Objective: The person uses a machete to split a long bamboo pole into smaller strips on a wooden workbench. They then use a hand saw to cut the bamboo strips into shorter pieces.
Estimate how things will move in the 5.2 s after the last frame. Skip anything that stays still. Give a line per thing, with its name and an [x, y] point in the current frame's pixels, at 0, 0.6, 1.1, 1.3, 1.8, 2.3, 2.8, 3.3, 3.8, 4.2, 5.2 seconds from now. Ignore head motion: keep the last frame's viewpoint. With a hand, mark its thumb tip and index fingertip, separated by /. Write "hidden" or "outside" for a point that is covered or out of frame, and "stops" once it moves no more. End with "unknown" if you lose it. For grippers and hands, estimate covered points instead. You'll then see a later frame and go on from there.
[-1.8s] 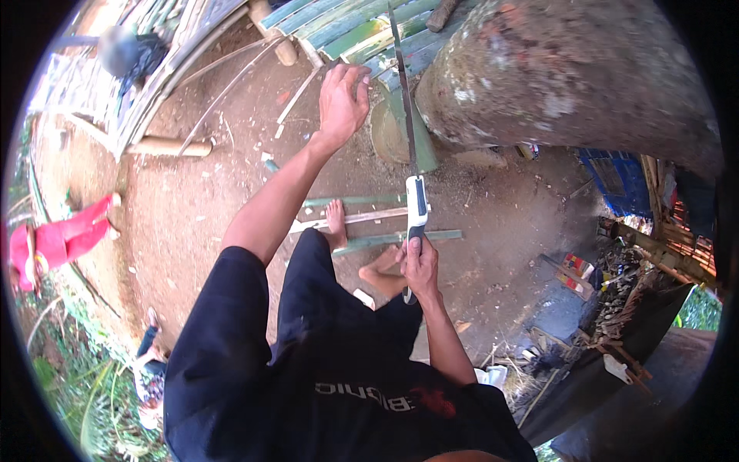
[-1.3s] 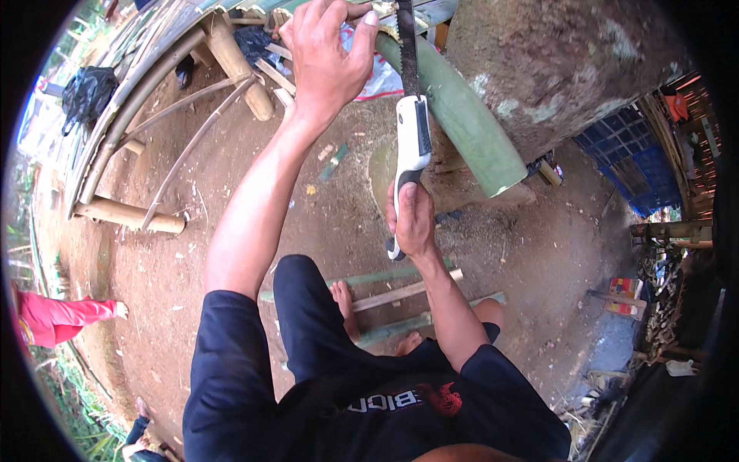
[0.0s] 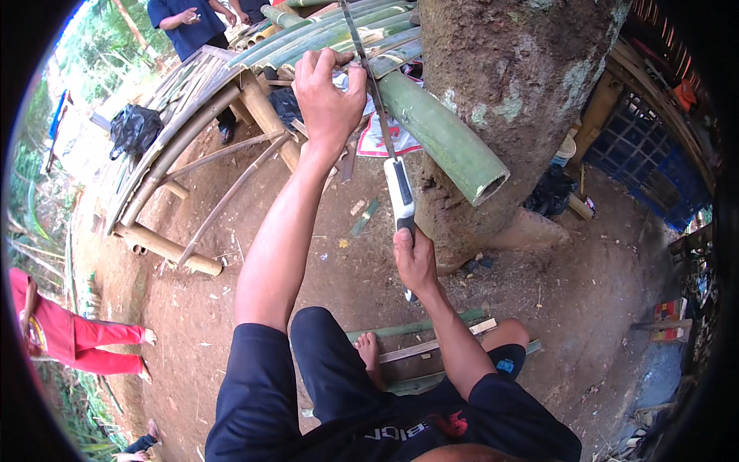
hand saw with white and grey handle: [396, 171] [422, 225] [434, 261] [440, 268] [500, 315] [560, 413] outside [510, 451] [454, 426] [258, 409] [143, 206]
left hand: [356, 67]/[347, 62] [340, 70]/[349, 63] [341, 76]/[353, 61] [353, 82]/[358, 66] [335, 317]/[330, 292] outside [279, 454]/[285, 445] [248, 448]/[255, 443] [184, 289]/[194, 295] [211, 137]/[215, 144] [351, 48]/[382, 40]
right hand: [401, 233]/[397, 241] [424, 279]/[413, 283] [430, 312]/[421, 320] [435, 330]/[427, 339] [529, 440]/[539, 440] unknown

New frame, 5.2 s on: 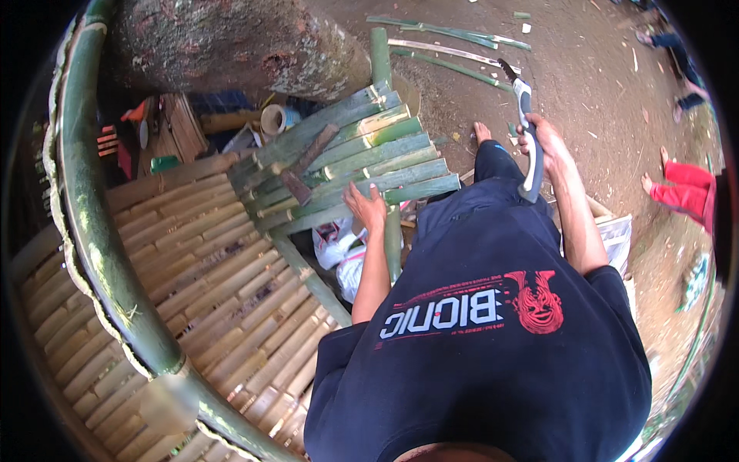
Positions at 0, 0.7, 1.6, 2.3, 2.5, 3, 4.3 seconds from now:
hand saw with white and grey handle: [521, 89] [398, 115] [372, 134] [372, 130] [372, 128] [448, 86] [378, 156]
left hand: [372, 186]/[349, 181] [353, 173]/[346, 169] [381, 86]/[380, 90] [386, 89]/[382, 89] [386, 88]/[381, 89] [364, 111]/[366, 110] [411, 186]/[417, 188]
right hand: [527, 115]/[522, 123] [381, 167]/[393, 155] [354, 192]/[379, 175] [354, 187]/[379, 173] [356, 181]/[376, 170] [436, 144]/[436, 159] [415, 105]/[397, 96]

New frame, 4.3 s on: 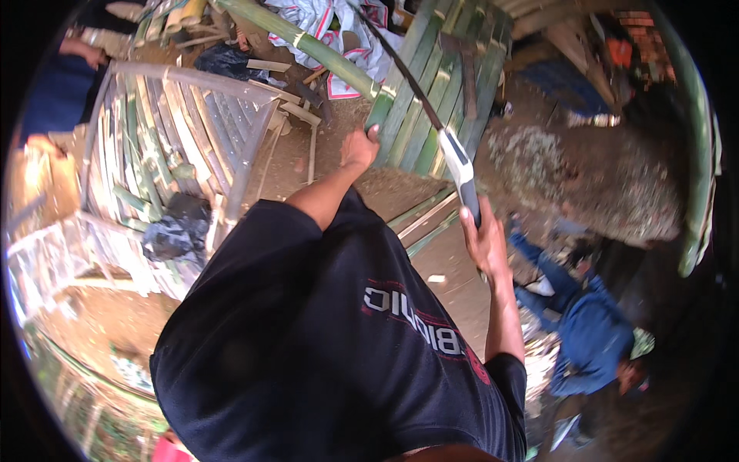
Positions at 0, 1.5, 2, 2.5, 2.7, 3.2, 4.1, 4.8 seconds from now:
hand saw with white and grey handle: [449, 142] [426, 130] [438, 117] [447, 155] [454, 170] [476, 174] [419, 262] [478, 252]
left hand: [374, 124]/[365, 126] [369, 104]/[361, 114] [370, 103]/[362, 114] [348, 187]/[330, 182] [349, 258]/[341, 263] [356, 251]/[348, 251] [321, 286]/[323, 282] [399, 233]/[396, 235]
right hand: [464, 207]/[473, 198] [466, 167]/[471, 170] [473, 162]/[475, 164] [479, 198]/[482, 196] [486, 212]/[487, 209] [495, 213]/[496, 212] [459, 274]/[460, 264] [490, 284]/[488, 275]

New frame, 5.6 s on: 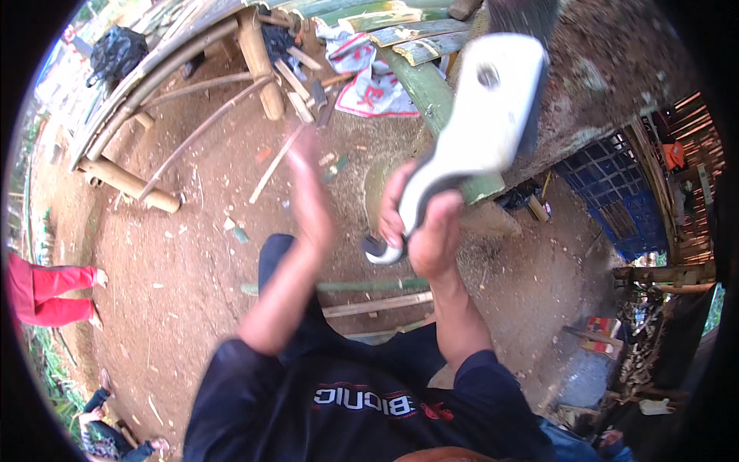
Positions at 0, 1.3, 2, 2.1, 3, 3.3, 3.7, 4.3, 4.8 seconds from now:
hand saw with white and grey handle: [499, 87] [400, 148] [391, 167] [391, 155] [384, 142] [390, 113] [376, 115] [376, 111] [382, 154]
left hand: [317, 102]/[339, 55] [390, 40]/[372, 29] [383, 38]/[367, 32] [383, 38]/[367, 31] [377, 35]/[366, 29] [375, 32]/[363, 27] stops
right hand: [442, 206]/[385, 202] [392, 219]/[384, 225] [386, 222]/[380, 226] [386, 220]/[379, 226] [379, 209]/[376, 213] [382, 187]/[377, 195] [372, 196]/[373, 200] [369, 198]/[375, 201] [373, 218]/[375, 217]

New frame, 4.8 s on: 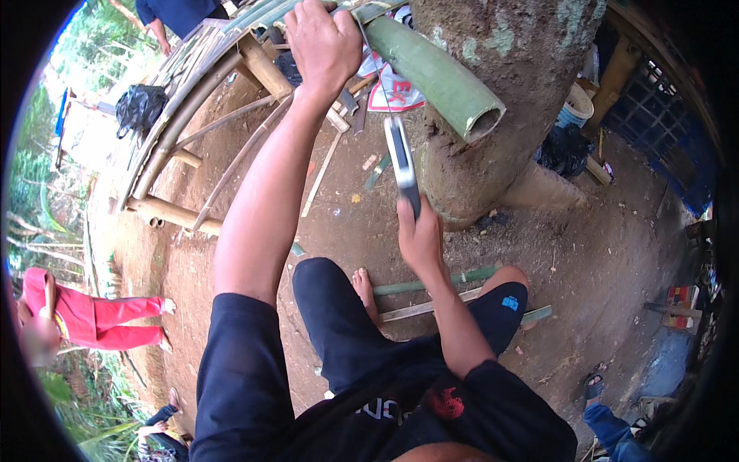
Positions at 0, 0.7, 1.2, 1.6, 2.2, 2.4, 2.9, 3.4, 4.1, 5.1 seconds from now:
hand saw with white and grey handle: [395, 129] [397, 82] [421, 160] [407, 137] [414, 144] [400, 92] [406, 129] [400, 105] [410, 155] [400, 135]
left hand: [336, 11]/[328, 11] [324, 19]/[318, 14] [324, 20]/[319, 15] [320, 19]/[318, 15] [319, 17]/[314, 11] [319, 19]/[316, 15] [320, 25]/[320, 21] [319, 17]/[316, 14] [316, 21]/[317, 16] [312, 21]/[313, 17]
right hand: [399, 198]/[406, 199] [401, 167]/[401, 177] [407, 204]/[407, 207] [401, 186]/[402, 188] [406, 187]/[404, 190] [399, 172]/[399, 177] [399, 181]/[394, 189] [400, 173]/[392, 192] [397, 184]/[391, 196] [390, 171]/[382, 186]

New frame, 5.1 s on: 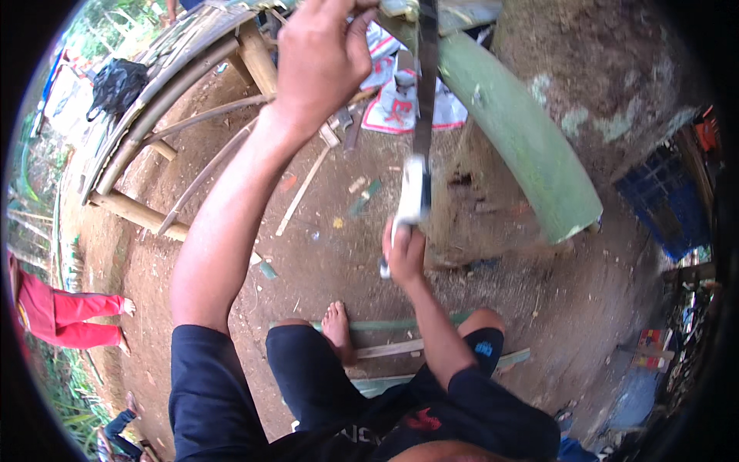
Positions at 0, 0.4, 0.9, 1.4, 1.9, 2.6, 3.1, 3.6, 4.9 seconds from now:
hand saw with white and grey handle: [417, 171] [417, 101] [407, 182] [415, 162] [413, 112] [412, 154] [417, 200] [417, 101] [427, 134]
left hand: [362, 8]/[366, 3] [365, 8]/[368, 4] [373, 14]/[381, 5] [360, 13]/[366, 1] [386, 233]/[391, 219] [400, 250]/[385, 226] [405, 243]/[388, 221] [396, 219]/[386, 197] [408, 249]/[395, 225]
right hand: [400, 213]/[386, 226] [394, 176]/[383, 194] [395, 224]/[385, 231] [408, 224]/[392, 227] [399, 206]/[390, 215] [399, 218]/[388, 221] [391, 235]/[387, 238] [390, 188]/[383, 190] [407, 215]/[397, 223]

